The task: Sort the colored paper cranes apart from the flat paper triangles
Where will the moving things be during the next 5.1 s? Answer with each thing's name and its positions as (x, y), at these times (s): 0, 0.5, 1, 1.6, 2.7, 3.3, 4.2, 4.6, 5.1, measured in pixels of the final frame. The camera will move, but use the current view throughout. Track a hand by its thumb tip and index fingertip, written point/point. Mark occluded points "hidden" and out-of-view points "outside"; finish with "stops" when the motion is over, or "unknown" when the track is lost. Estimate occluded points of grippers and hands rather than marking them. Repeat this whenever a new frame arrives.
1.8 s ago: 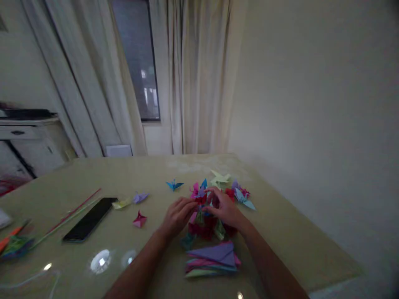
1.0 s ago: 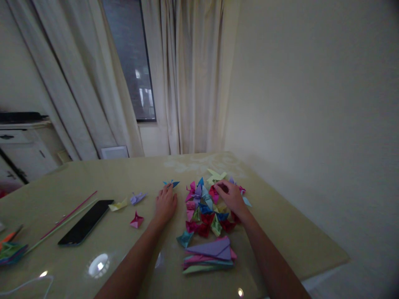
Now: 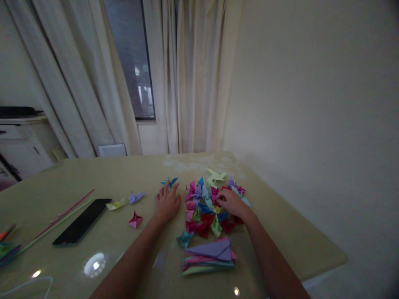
blue paper crane: (170, 182) (170, 181) (183, 190) (203, 190) (177, 194) (176, 198) stops
lavender paper crane: (136, 198) (136, 198) (136, 198) hidden (159, 198) (166, 189) (187, 199) (183, 203) (183, 201)
left hand: (178, 195)/(177, 184) (174, 193)/(172, 183) (177, 200)/(181, 195) (145, 194)/(143, 186) (157, 202)/(163, 196) (166, 196)/(170, 194) (182, 206)/(181, 206) (186, 206)/(182, 197) (182, 201)/(183, 200)
right hand: (219, 201)/(216, 204) (217, 204)/(215, 206) (202, 198)/(200, 194) (209, 189)/(205, 189) (184, 193)/(182, 194) (190, 201)/(189, 197) (190, 200)/(189, 199) (188, 203)/(183, 204) (189, 199)/(189, 199)

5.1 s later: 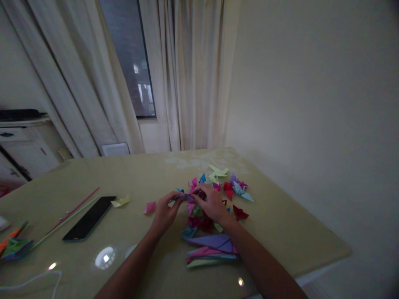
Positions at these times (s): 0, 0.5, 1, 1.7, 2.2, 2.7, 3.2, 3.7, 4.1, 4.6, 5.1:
lavender paper crane: (185, 197) (186, 191) (189, 195) (185, 183) stops
pink origami flower: (150, 207) (150, 207) (150, 207) (175, 200) (192, 196) (200, 190) (178, 224) (178, 224) (178, 224) hidden hidden
yellow origami flower: (120, 201) (120, 201) (120, 201) (120, 201) (120, 201) (120, 201) (143, 196) (178, 208) hidden hidden hidden
left hand: (184, 197)/(185, 196) (179, 193)/(179, 192) (183, 195)/(183, 191) (160, 194)/(160, 193) (185, 206)/(192, 202) (154, 188)/(154, 180) (145, 196)/(145, 193) (180, 206)/(180, 207) (186, 206)/(190, 205) (188, 209)/(190, 198) (193, 210)/(196, 203)
right hand: (191, 195)/(191, 195) (189, 197)/(190, 190) (192, 196)/(189, 196) (191, 177)/(188, 176) (195, 197)/(191, 194) (200, 192)/(199, 192) (194, 206)/(188, 205) (219, 188)/(210, 183) (223, 196)/(215, 200) stops

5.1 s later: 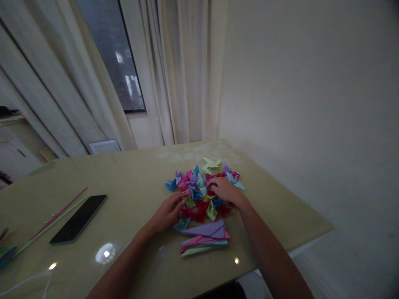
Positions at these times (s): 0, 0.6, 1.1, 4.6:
left hand: (185, 202)/(189, 195) (189, 211)/(190, 194) (188, 205)/(192, 195) (172, 196)/(178, 199)
right hand: (213, 187)/(206, 190) (204, 191)/(196, 194) (204, 193)/(196, 196) unknown

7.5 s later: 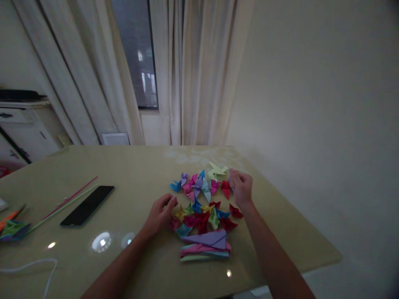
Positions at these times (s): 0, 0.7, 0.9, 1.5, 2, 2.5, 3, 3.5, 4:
left hand: (176, 198)/(176, 207) (161, 204)/(154, 217) (160, 208)/(155, 220) unknown

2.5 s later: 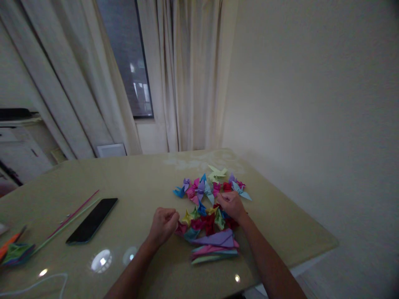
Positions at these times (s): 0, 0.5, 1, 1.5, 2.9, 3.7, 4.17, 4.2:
stack of flat paper triangles: (215, 246) (215, 246) (215, 246) (210, 245) (198, 183) (200, 157) (184, 157) (184, 157)
left hand: (178, 212)/(167, 223) (179, 207)/(168, 224) (183, 210)/(174, 228) (211, 242)/(205, 243) (204, 193)/(202, 187) (198, 163)/(197, 165) (186, 159)/(182, 168) (187, 160)/(183, 168)
right hand: (217, 194)/(228, 204) (222, 189)/(232, 202) (212, 214)/(216, 214) (212, 251)/(213, 240) (209, 187)/(212, 171) (233, 178)/(231, 177) stops

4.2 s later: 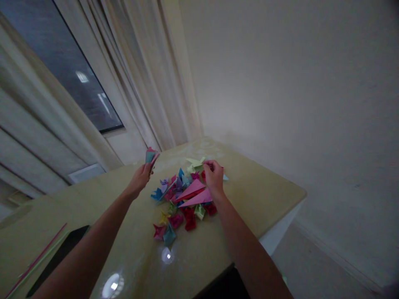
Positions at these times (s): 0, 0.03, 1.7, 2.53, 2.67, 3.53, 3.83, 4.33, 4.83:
pink origami flower: (159, 232) (159, 232) (159, 232) (159, 232) (159, 232) (159, 232) (159, 232) (159, 232) (196, 216)
stack of flat paper triangles: (151, 158) (151, 158) (169, 183) (172, 185) (173, 182) (141, 210) (149, 215) (148, 219) (170, 200)
pale green paper crane: (196, 164) (196, 164) (196, 164) (196, 164) (196, 164) (159, 177) (164, 177) (159, 185) (129, 189)
pile of colorful origami: (185, 201) (185, 201) (185, 201) (185, 201) (185, 201) (172, 199) (178, 200) (167, 205) (161, 196)
left hand: (151, 160)/(154, 170) (152, 160)/(154, 170) (158, 183)/(165, 188) (164, 172)/(164, 178) (162, 188)/(163, 184) (201, 196)/(199, 182) (170, 189)/(167, 182) (142, 233)/(143, 212) (190, 218)/(188, 196)
right hand: (205, 165)/(203, 164) (205, 164)/(204, 164) (215, 163)/(216, 162) (220, 161)/(220, 158) (215, 158)/(219, 153) (175, 168)/(174, 162) (196, 224)/(184, 191) (183, 189)/(181, 172) (161, 179)/(159, 171)

